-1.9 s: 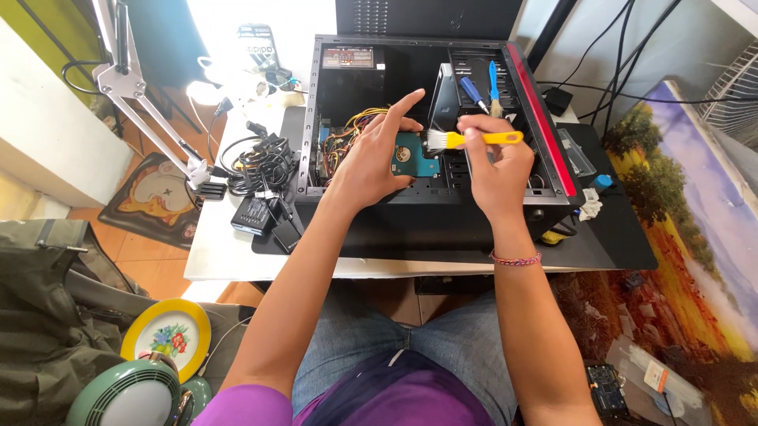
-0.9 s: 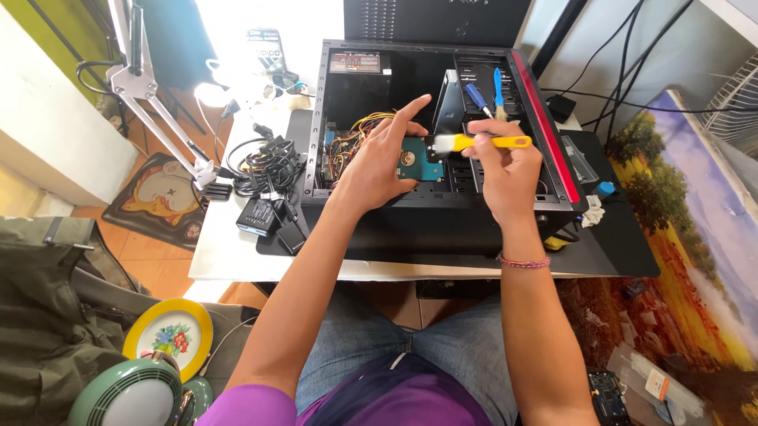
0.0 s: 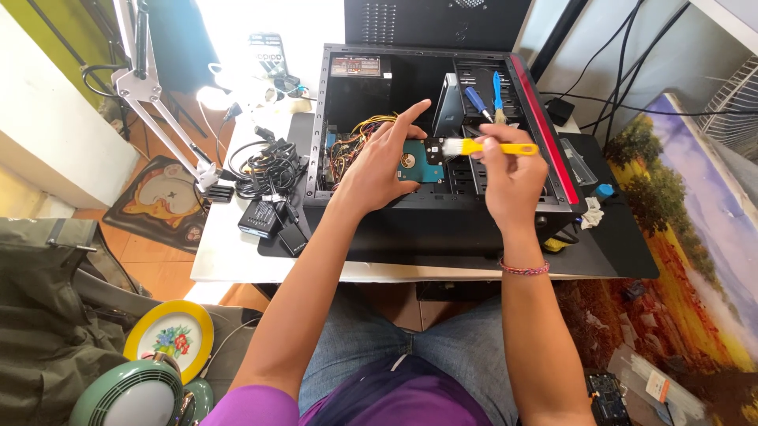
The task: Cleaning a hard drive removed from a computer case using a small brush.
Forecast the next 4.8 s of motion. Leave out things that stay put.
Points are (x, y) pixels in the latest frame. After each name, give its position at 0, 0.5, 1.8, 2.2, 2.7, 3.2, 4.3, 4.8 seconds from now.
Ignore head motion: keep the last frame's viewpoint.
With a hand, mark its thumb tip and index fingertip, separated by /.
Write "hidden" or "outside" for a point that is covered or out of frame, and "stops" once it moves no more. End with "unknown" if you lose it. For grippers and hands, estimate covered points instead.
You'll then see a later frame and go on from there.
small yellow-handled brush: (488, 148) (478, 156) (482, 162) (478, 159) (472, 162) (482, 158) stops
right hand: (489, 139)/(486, 129) (477, 148)/(473, 140) (479, 152)/(475, 132) (476, 150)/(477, 128) (468, 153)/(464, 136) (482, 148)/(476, 139) stops

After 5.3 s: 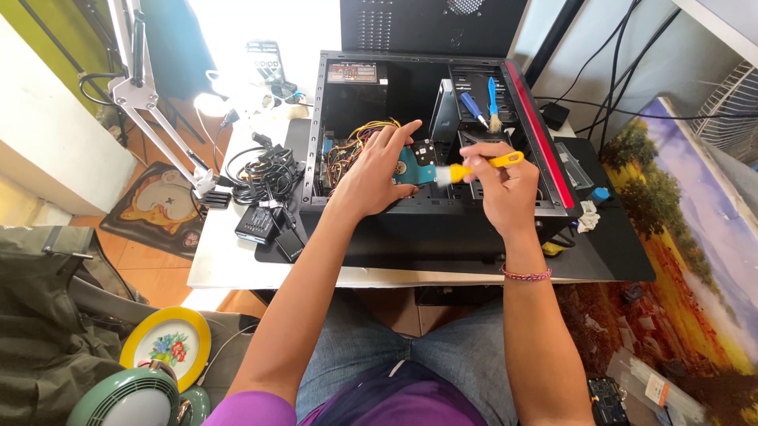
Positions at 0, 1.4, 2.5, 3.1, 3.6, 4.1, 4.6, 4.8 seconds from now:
small yellow-handled brush: (477, 167) (482, 150) (455, 168) (448, 169) (451, 166) (468, 157) (456, 162) (461, 153)
left hand: (416, 195)/(418, 120) (418, 192)/(420, 137) (417, 188)/(426, 131) (426, 193)/(429, 135) (415, 193)/(425, 139) (418, 195)/(417, 139) stops
right hand: (475, 159)/(466, 152) (483, 144)/(475, 134) (423, 191)/(427, 124) (420, 189)/(418, 137) (436, 175)/(428, 123) (500, 133)/(455, 140) (454, 164)/(445, 159) (459, 155)/(451, 148)

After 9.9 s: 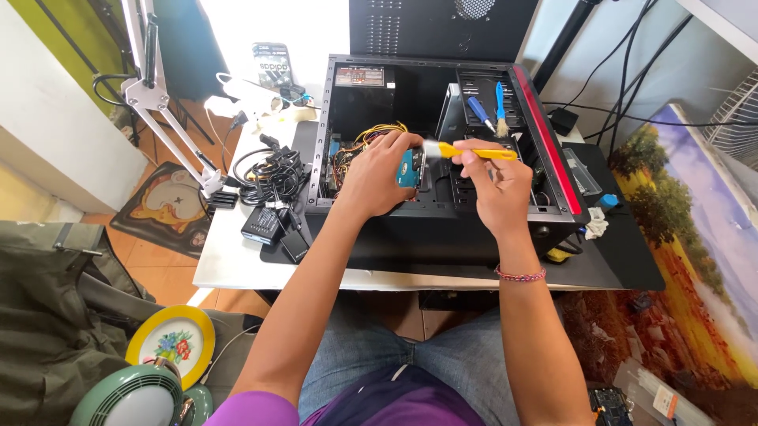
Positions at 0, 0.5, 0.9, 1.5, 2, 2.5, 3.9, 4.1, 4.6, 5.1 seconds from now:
small yellow-handled brush: (469, 153) (464, 155) (455, 156) (462, 155) (459, 160) (455, 167) (465, 152) (470, 146) (465, 131) (445, 143)
left hand: (417, 197)/(418, 144) (414, 196)/(419, 145) (415, 198)/(417, 146) (417, 198)/(422, 140) (416, 199)/(419, 144) (421, 194)/(418, 140) (422, 191)/(418, 138) (420, 191)/(418, 139) (417, 192)/(427, 138) (416, 190)/(434, 140)
right hand: (466, 153)/(459, 144) (462, 156)/(454, 147) (452, 156)/(446, 145) (458, 156)/(451, 147) (458, 161)/(450, 154) (453, 168)/(442, 168) (467, 153)/(456, 143) (470, 147)/(459, 138) (433, 146)/(446, 135) (420, 174)/(424, 134)

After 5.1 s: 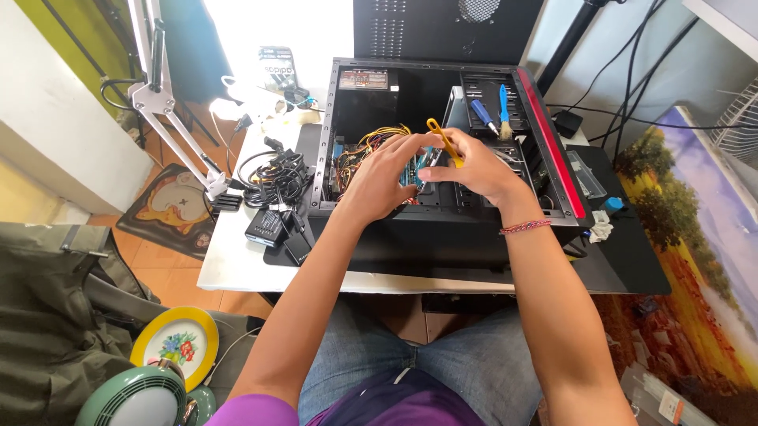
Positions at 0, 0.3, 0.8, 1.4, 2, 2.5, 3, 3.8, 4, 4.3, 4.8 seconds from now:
small yellow-handled brush: (448, 146) (456, 146) (451, 155) (454, 152) (440, 160) (440, 161) (479, 154) (461, 174) (463, 173) (464, 169) (467, 160)
left hand: (418, 193)/(436, 143) (431, 205)/(428, 130) (423, 203)/(418, 112) (421, 208)/(425, 113) (424, 209)/(428, 120) (427, 204)/(428, 124) (417, 205)/(420, 130) stops
right hand: (423, 177)/(427, 137) (422, 190)/(437, 123) (420, 205)/(423, 123) (431, 152)/(444, 160) (423, 158)/(434, 162) (424, 158)/(434, 161) (479, 137)/(454, 161) (440, 175)/(439, 173) (447, 173)/(443, 168) (449, 172)/(442, 165) (451, 161)/(446, 155)

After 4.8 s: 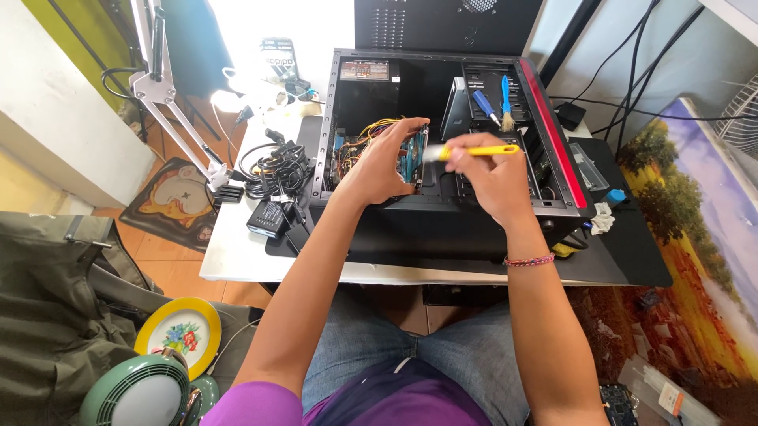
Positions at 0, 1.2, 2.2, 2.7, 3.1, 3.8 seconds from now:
small yellow-handled brush: (470, 151) (471, 142) (469, 139) (483, 120) (467, 132) (469, 128)
right hand: (454, 152)/(449, 146) (456, 144)/(453, 130) (453, 138)/(448, 129) (472, 112)/(459, 118) (456, 131)/(444, 121) (457, 126)/(447, 117)

